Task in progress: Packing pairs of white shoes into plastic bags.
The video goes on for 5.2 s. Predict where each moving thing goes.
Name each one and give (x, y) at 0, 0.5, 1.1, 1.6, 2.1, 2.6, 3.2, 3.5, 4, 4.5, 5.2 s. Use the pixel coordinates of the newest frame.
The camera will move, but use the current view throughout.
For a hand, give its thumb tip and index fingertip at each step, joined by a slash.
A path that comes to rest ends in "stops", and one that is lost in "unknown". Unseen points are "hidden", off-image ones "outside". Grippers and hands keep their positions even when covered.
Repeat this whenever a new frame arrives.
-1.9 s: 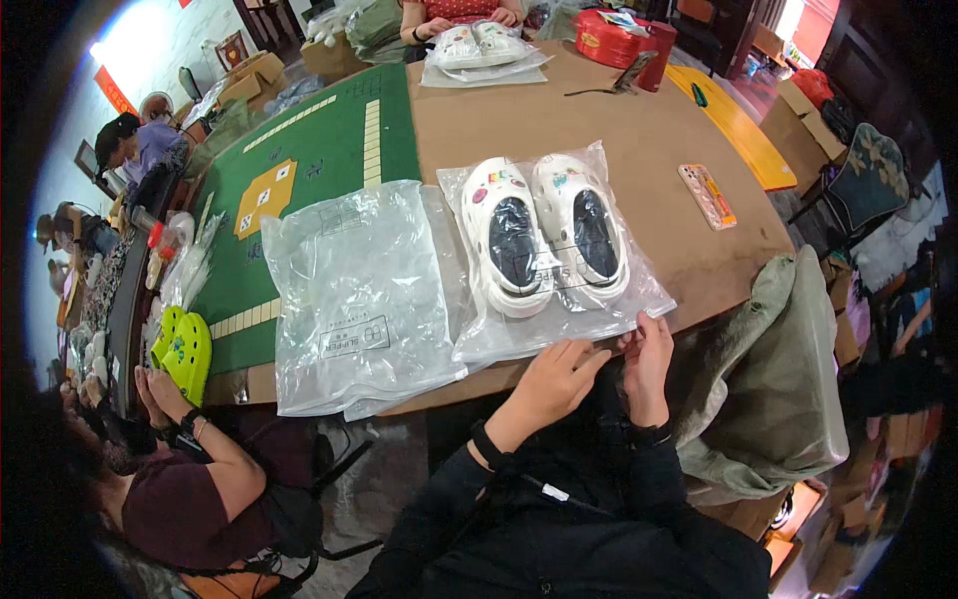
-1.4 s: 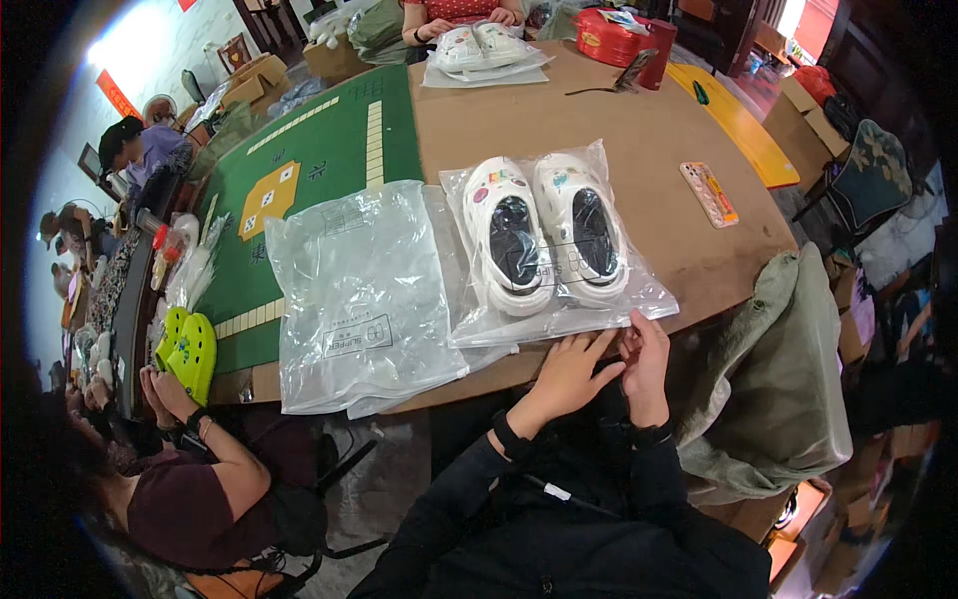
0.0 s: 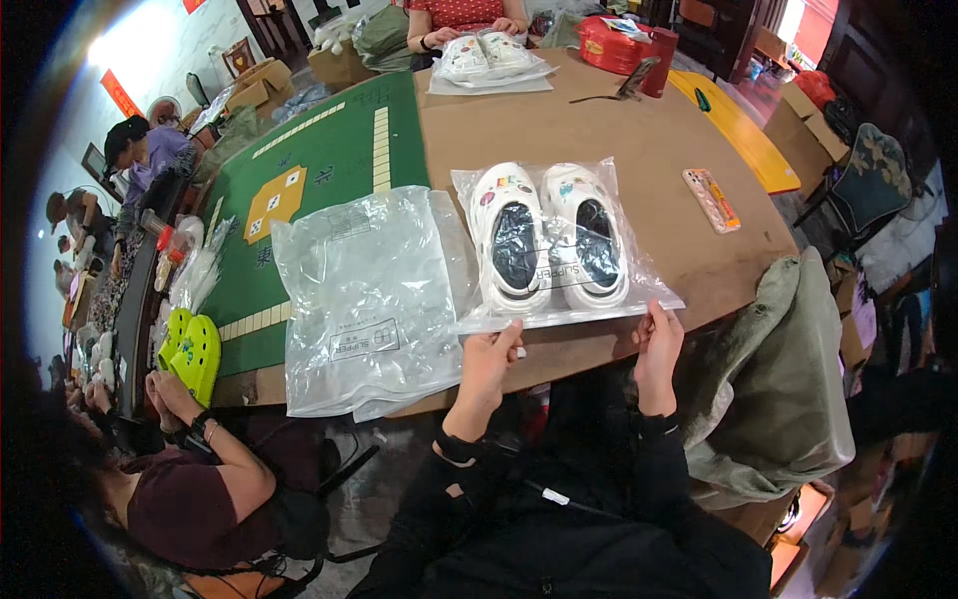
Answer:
left hand: (519, 321)/(520, 339) (470, 320)/(474, 332) (470, 321)/(473, 337) (475, 321)/(478, 332) (478, 321)/(478, 331) (477, 325)/(477, 340) (475, 327)/(477, 331) (476, 326)/(477, 337) (477, 328)/(477, 341) (479, 325)/(479, 336) (473, 324)/(479, 329)
right hand: (656, 299)/(652, 314) (645, 299)/(639, 316) (479, 404)/(474, 365) (481, 400)/(480, 369) (480, 392)/(485, 366) (481, 391)/(484, 369) (480, 388)/(483, 361) (481, 393)/(483, 375) (475, 400)/(474, 374) (481, 395)/(479, 378) (476, 361)/(486, 313)

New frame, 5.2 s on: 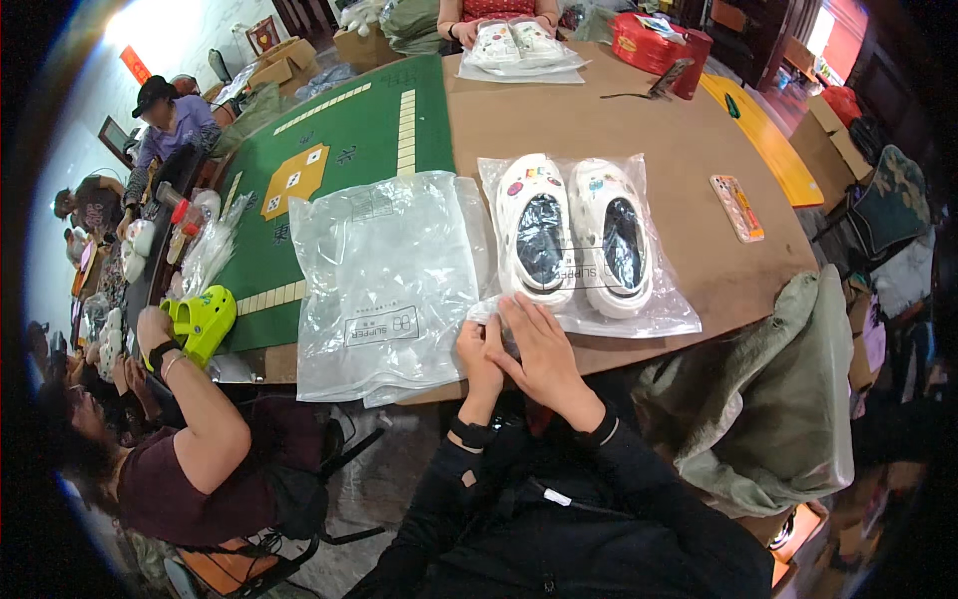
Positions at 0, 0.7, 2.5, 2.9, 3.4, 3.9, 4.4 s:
pair of white clogs in a clear bag: (576, 246) (598, 222) (583, 239) stops
left hand: (491, 314)/(497, 319) (494, 314)/(502, 328) (472, 318)/(498, 327) (494, 318)/(499, 329) stops
right hand: (493, 352)/(506, 304) (547, 317)/(565, 271) (547, 333)/(546, 322) (537, 342)/(535, 330) (514, 352)/(509, 337) (530, 344)/(523, 335) (577, 342)/(574, 337)

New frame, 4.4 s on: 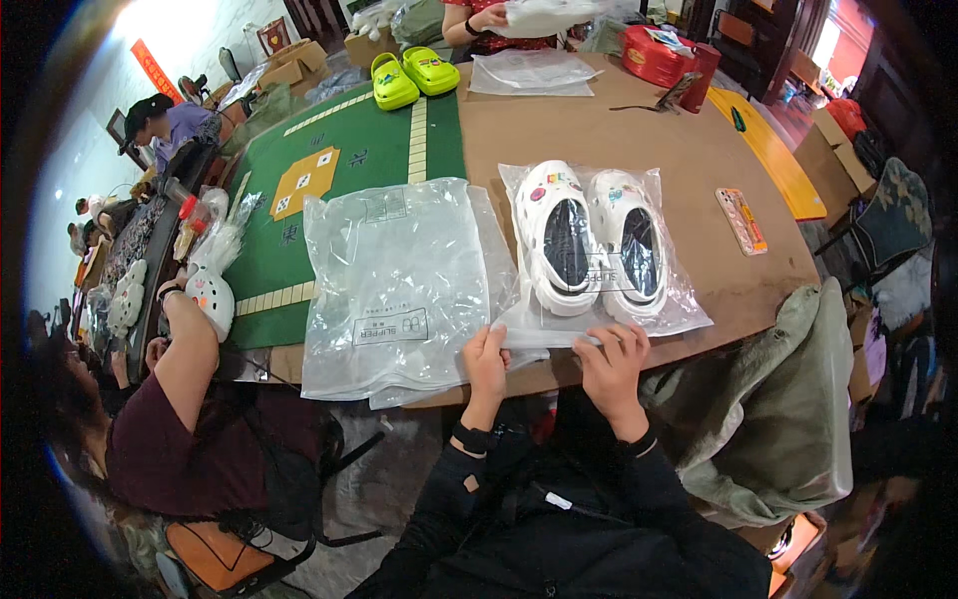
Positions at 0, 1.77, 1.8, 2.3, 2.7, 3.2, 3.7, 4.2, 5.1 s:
left hand: (499, 325)/(504, 336) (492, 324)/(500, 336) (491, 324)/(500, 337) (527, 328)/(527, 343) (573, 340)/(561, 348) (622, 357)/(621, 358) (605, 350)/(613, 357) (601, 351)/(604, 359) (578, 344)/(581, 350)
right hand: (585, 351)/(582, 345) (669, 336)/(671, 323) (671, 337)/(672, 323) (665, 335)/(668, 325) (664, 338)/(668, 329) (631, 357)/(633, 352) (614, 371)/(622, 356) (628, 349)/(625, 367) (703, 305)/(695, 313)

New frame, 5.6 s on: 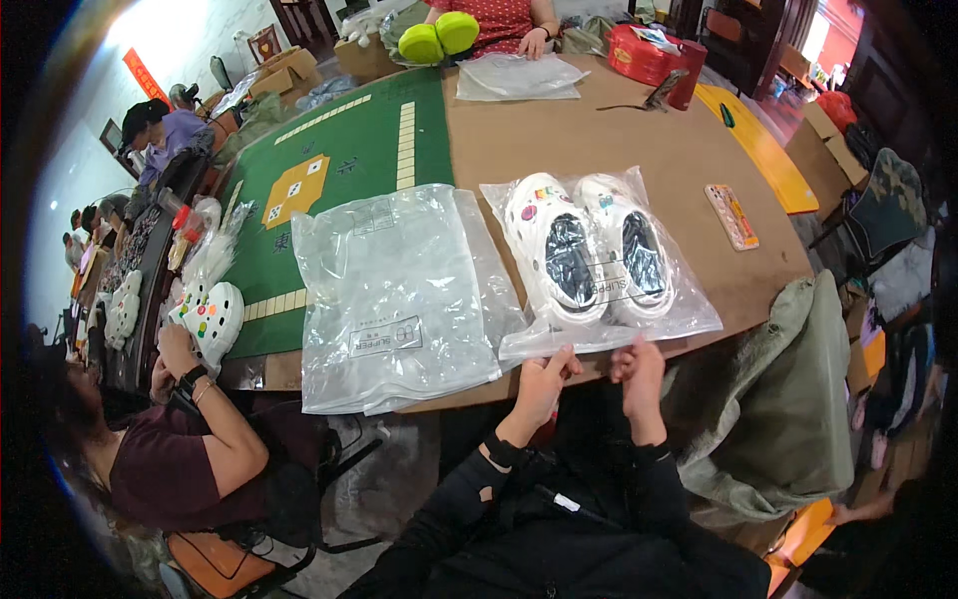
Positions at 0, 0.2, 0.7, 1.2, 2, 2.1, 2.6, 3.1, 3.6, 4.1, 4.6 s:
pair of white clogs in a clear bag: (591, 265) (590, 266) (592, 265) (591, 264) (591, 264) (590, 264) (589, 265) (592, 265) (570, 270) stops
left hand: (564, 344)/(575, 360) (539, 342)/(561, 350) (547, 342)/(553, 368) (545, 344)/(551, 373) (547, 343)/(549, 378) (547, 343)/(548, 378) (542, 344)/(546, 378) (549, 352)/(565, 364) (591, 380)/(597, 376) (583, 379)/(590, 379) (611, 389)/(617, 390)
right hand: (641, 336)/(627, 346) (572, 348)/(565, 359) (566, 350)/(560, 365) (575, 347)/(576, 362) (702, 318)/(700, 339) (706, 316)/(704, 336) (714, 313)/(711, 330) (707, 324)/(700, 336) (632, 367)/(623, 359) (589, 383)/(584, 383) (616, 392)/(610, 395)

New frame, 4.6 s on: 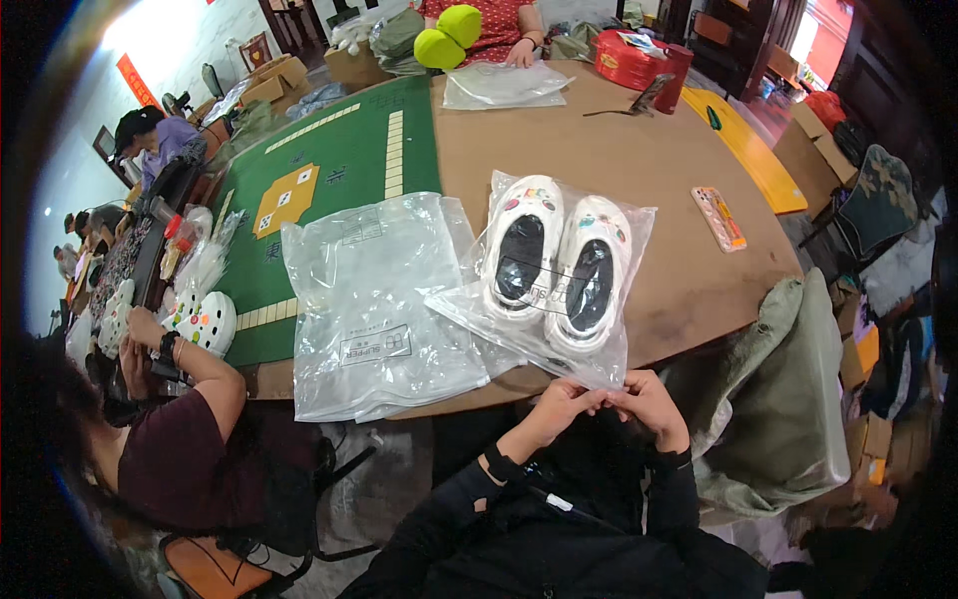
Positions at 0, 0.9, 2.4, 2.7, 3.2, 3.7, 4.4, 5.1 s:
pair of white clogs in a clear bag: (552, 277) (633, 274) (556, 278) (565, 266) (586, 230) (595, 230) stops
stack of empty clear plastic bags: (385, 305) (385, 305) (385, 305) (385, 305) (399, 296) (435, 284) (432, 289) (427, 295)
left hand: (602, 392)/(608, 393) (509, 339)/(509, 361) (540, 366)/(540, 374) (393, 349)/(372, 335) (372, 357)/(340, 346) (427, 342)/(399, 323) (414, 342)/(395, 317) (319, 334)/(289, 316)
right hand: (607, 395)/(600, 398) (709, 300)/(699, 318) (561, 339)/(554, 345) (574, 309)/(555, 303) (592, 282)/(582, 274) (529, 339)/(539, 294) (458, 386)/(448, 353) (459, 386)/(459, 349)

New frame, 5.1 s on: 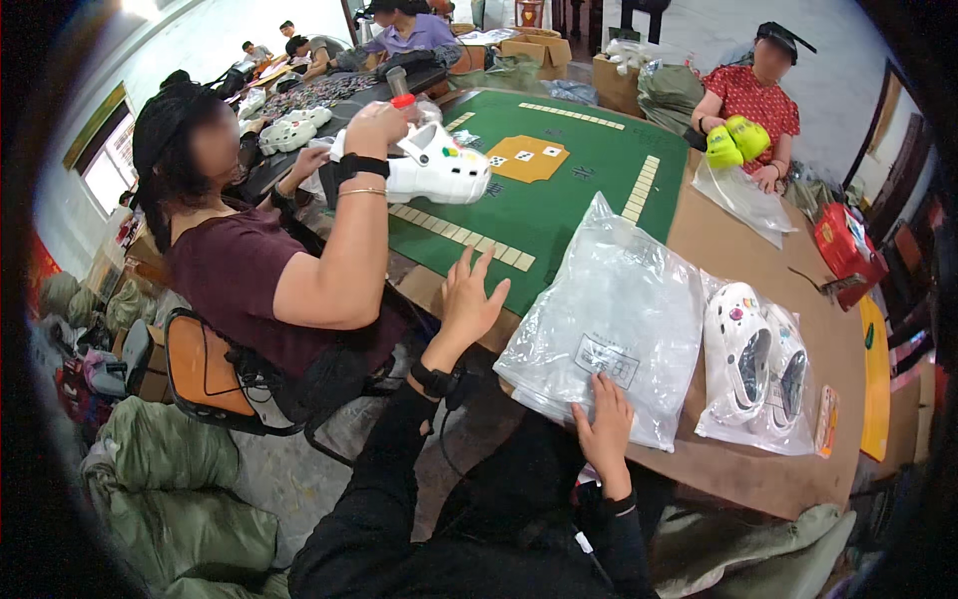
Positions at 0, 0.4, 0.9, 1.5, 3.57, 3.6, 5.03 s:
stack of empty clear plastic bags: (614, 322) (619, 341) stops
pair of white clogs with colorful charms: (430, 165) (430, 165) (430, 165) (601, 191) (669, 219) (664, 215) (652, 213)
left hand: (505, 283)/(490, 249) (497, 291)/(483, 258) (509, 312)/(498, 278) (543, 344)/(548, 313) (545, 352)/(547, 326) (547, 348)/(548, 328) (612, 318)/(603, 277)
right hand: (577, 407)/(599, 379) (579, 406)/(602, 379) (582, 403)/(604, 372) (614, 205)/(618, 189) (624, 187)/(626, 193) (632, 195)/(633, 200) (700, 220)/(699, 220)

